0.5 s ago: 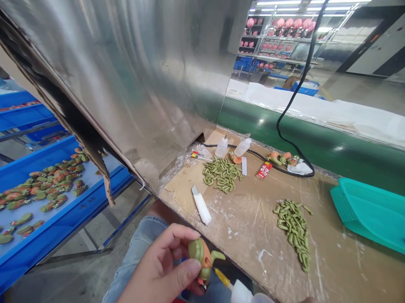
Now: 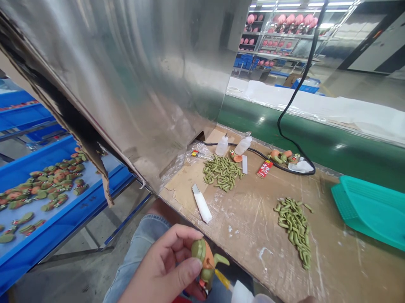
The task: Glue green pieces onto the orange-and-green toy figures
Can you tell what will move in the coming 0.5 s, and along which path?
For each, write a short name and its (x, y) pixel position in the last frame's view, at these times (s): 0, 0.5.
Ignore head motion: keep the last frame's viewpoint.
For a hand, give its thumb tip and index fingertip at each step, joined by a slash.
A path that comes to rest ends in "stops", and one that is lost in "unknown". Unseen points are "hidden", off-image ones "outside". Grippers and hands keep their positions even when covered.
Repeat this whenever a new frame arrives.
orange-and-green toy figure: (204, 263) (199, 248)
left hand: (203, 257)/(201, 240) (202, 238)/(197, 228)

